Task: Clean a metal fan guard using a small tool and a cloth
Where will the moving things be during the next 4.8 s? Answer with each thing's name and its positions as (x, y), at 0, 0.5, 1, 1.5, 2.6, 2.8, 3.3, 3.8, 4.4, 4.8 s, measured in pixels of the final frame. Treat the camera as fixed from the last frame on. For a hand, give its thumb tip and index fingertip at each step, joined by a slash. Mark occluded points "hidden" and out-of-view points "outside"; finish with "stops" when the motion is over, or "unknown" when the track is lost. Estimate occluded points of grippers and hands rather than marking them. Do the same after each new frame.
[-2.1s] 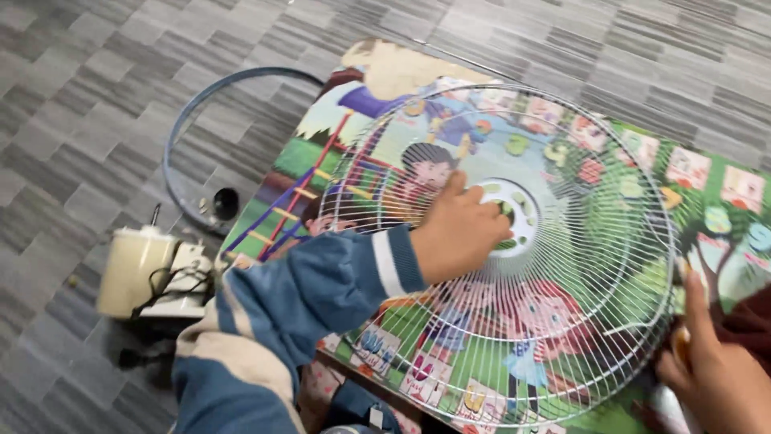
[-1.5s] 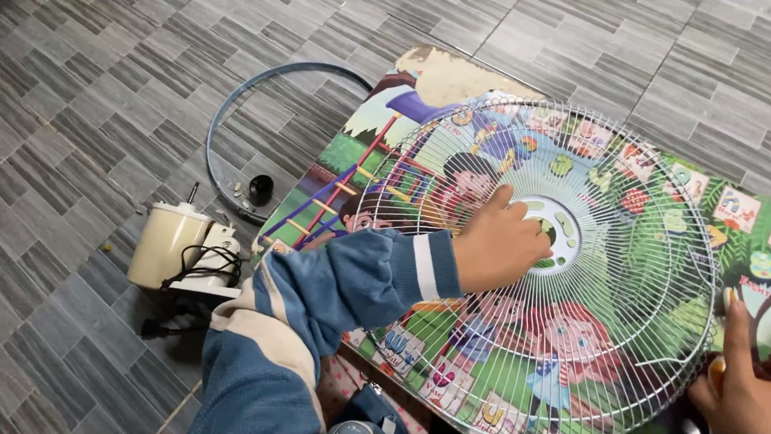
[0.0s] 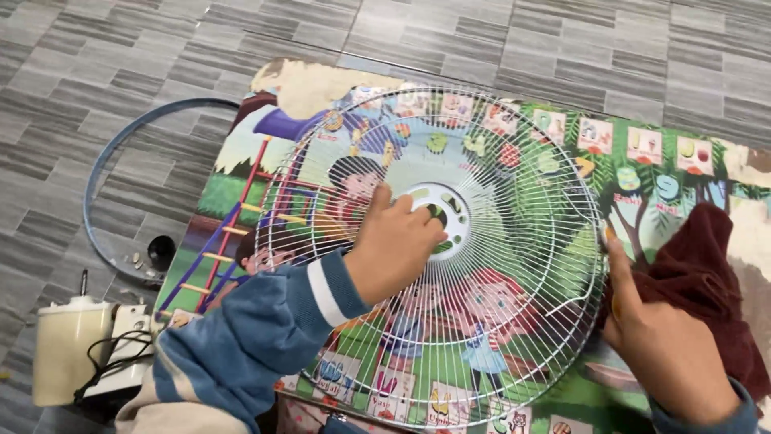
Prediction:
orange and white toothbrush: (617, 306) (611, 302) (614, 307) (607, 309) (611, 326) (604, 310) (603, 335) (603, 311) (610, 321) (604, 318)
left hand: (429, 242)/(430, 233) (430, 232)/(431, 228) (439, 225)/(427, 225) (435, 235)/(426, 228) (438, 232)/(429, 229) (439, 232)/(432, 227) (436, 228)/(423, 231) (438, 233)/(427, 234) stops
right hand: (617, 319)/(621, 234) (617, 305)/(612, 233) (606, 305)/(612, 234) (605, 317)/(613, 243) (608, 338)/(628, 258) (602, 320)/(616, 243) (592, 345)/(609, 261) (596, 327)/(615, 250) (600, 331)/(615, 259) (588, 335)/(617, 255)

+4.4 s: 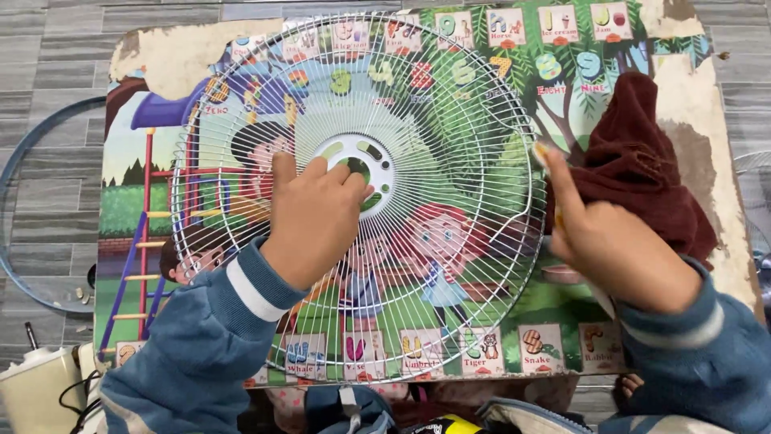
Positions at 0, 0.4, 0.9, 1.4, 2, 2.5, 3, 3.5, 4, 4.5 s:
orange and white toothbrush: (564, 224) (558, 223) (580, 234) (560, 222) (581, 252) (559, 233) (550, 192) (545, 212) (536, 211) (526, 213)
right hand: (556, 237)/(557, 160) (546, 244)/(558, 154) (565, 249)/(557, 153) (554, 236)/(550, 150) (571, 258)/(559, 172) (557, 243)/(558, 166) (546, 206)/(522, 127) (551, 221)/(521, 140) (541, 219)/(511, 143) (533, 214)/(503, 142)

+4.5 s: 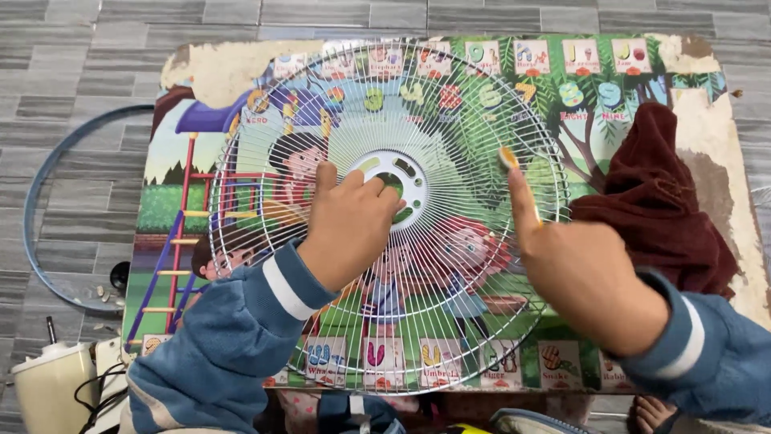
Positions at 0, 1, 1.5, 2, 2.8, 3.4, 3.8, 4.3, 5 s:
orange and white toothbrush: (541, 229) (527, 241) (550, 209) (531, 238) (546, 226) (545, 210) (553, 203) (564, 229) (569, 227)
right hand: (547, 231)/(521, 163) (535, 223)/(511, 172) (555, 208)/(528, 150) (541, 232)/(517, 172) (551, 228)/(528, 156) (547, 212)/(521, 143) (554, 212)/(531, 139) (570, 230)/(533, 153) (576, 236)/(531, 157)

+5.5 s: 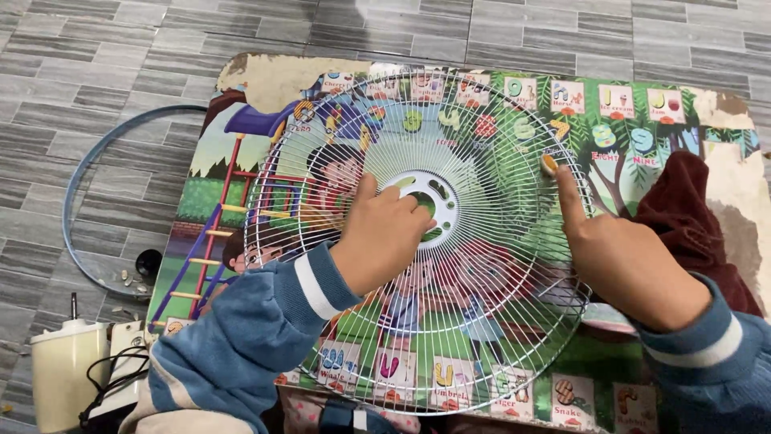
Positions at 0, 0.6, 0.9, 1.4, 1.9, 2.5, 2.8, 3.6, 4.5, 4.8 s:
orange and white toothbrush: (583, 229) (594, 251) (590, 258) (582, 229) (586, 266) (590, 248) (591, 244) (578, 257) (588, 259) (585, 266)
right hand: (591, 245)/(560, 165) (598, 261)/(573, 183) (601, 274)/(564, 191) (586, 240)/(563, 164) (597, 275)/(557, 190) (597, 253)/(562, 176) (599, 253)/(569, 179) (590, 259)/(561, 185) (593, 251)/(563, 179) (596, 272)/(564, 193)

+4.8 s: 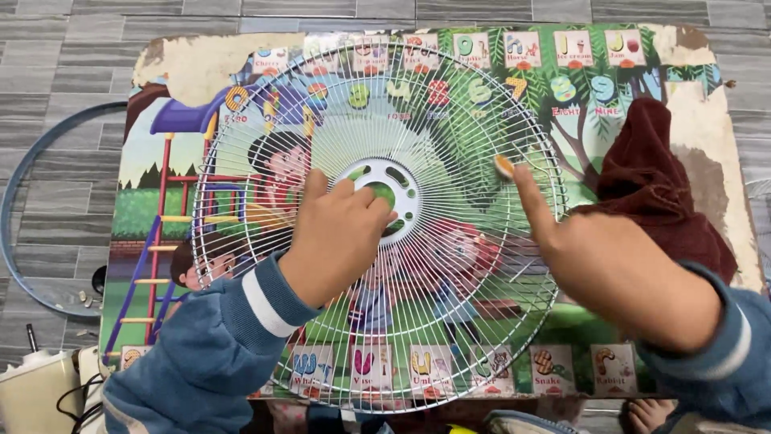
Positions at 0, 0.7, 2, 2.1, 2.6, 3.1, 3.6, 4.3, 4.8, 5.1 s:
orange and white toothbrush: (555, 229) (554, 256) (546, 209) (554, 234) (561, 225) (598, 221) (576, 273) (567, 277) (576, 296) (569, 293)
right hand: (567, 233)/(528, 154) (562, 252)/(530, 177) (551, 214)/(535, 143) (563, 236)/(537, 161) (556, 232)/(542, 157) (584, 246)/(575, 162) (568, 275)/(587, 215) (563, 279)/(579, 221) (565, 298)/(585, 236) (558, 293)/(582, 235)

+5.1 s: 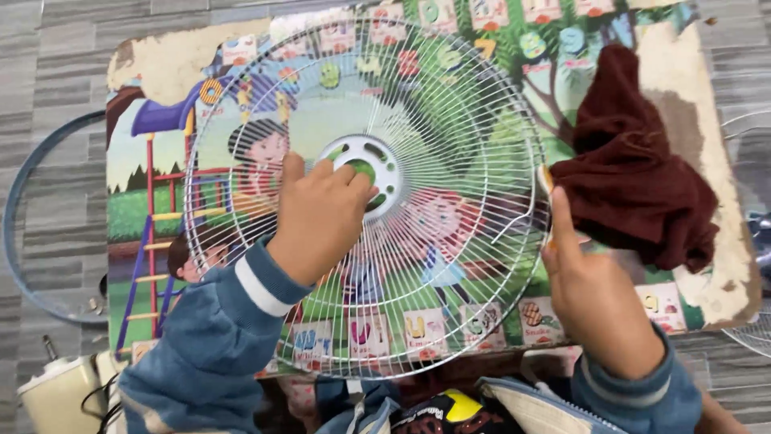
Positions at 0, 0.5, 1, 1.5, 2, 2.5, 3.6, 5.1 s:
orange and white toothbrush: (557, 247) (552, 220) (558, 237) (560, 173) (538, 156) (564, 176) (544, 166) (551, 191)
right hand: (547, 249)/(565, 187) (546, 233)/(564, 172) (550, 247)/(557, 180) (553, 182)/(531, 120) (545, 168)/(518, 112) (566, 182)/(534, 126) (548, 176)/(534, 126) (554, 226)/(513, 153)

